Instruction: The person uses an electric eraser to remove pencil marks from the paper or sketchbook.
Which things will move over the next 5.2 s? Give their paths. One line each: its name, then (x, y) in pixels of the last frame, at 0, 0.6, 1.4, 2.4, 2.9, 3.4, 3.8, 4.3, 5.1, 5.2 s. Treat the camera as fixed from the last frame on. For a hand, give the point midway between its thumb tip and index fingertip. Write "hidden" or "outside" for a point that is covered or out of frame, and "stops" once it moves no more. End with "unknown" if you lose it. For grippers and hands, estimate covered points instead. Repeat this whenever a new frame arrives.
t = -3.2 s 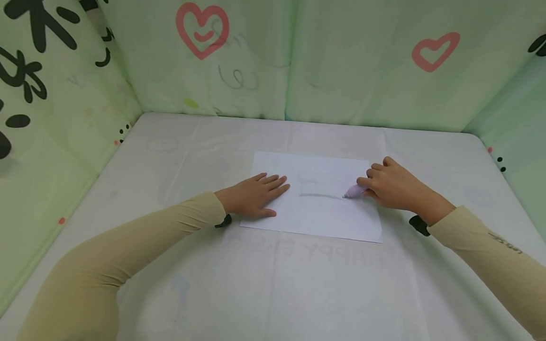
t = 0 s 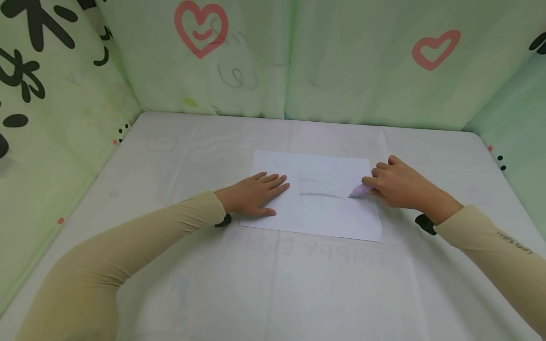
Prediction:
right hand: (376, 189) (371, 186) (373, 189) (372, 191) (370, 189) (372, 190) (369, 189) (367, 187) stops

